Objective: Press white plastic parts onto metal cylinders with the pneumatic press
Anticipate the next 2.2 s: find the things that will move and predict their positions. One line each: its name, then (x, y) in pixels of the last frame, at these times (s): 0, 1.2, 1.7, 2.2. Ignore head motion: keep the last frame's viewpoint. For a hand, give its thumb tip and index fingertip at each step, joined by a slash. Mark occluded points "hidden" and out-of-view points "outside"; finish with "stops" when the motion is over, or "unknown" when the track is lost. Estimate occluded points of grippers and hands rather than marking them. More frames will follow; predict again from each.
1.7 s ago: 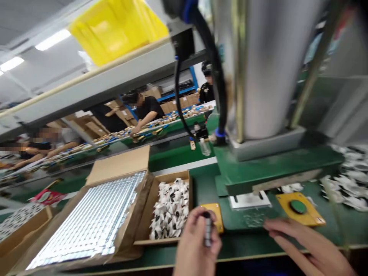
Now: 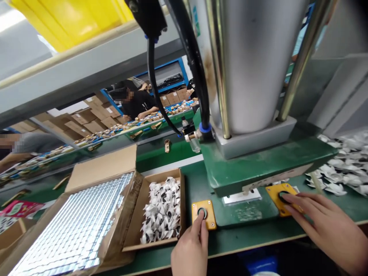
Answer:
stack of metal cylinders: hidden hidden (240, 187) (234, 200)
right hand: (290, 213)/(283, 197) (232, 178)/(228, 169) (336, 172)/(320, 172) (328, 171)/(320, 163)

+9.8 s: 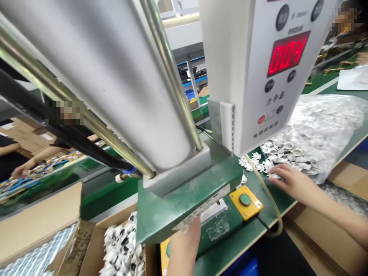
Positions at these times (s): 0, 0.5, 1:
right hand: (270, 178)/(269, 175) (202, 199)/(199, 200) unknown

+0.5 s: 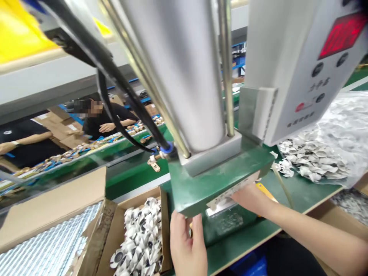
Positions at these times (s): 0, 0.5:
left hand: (197, 215)/(193, 209) (190, 222)/(191, 213)

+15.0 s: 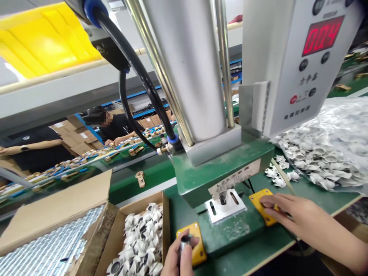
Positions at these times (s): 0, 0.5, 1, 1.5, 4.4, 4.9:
stack of metal cylinders: hidden hidden hidden (226, 209) (146, 251) (201, 269)
white plastic part: hidden hidden hidden (294, 176) (222, 200) (223, 200)
right hand: (267, 211)/(260, 204) (211, 193)/(220, 199) (299, 165)/(287, 169) (295, 172)/(292, 175) (256, 200)/(251, 197) (219, 208)/(221, 207)

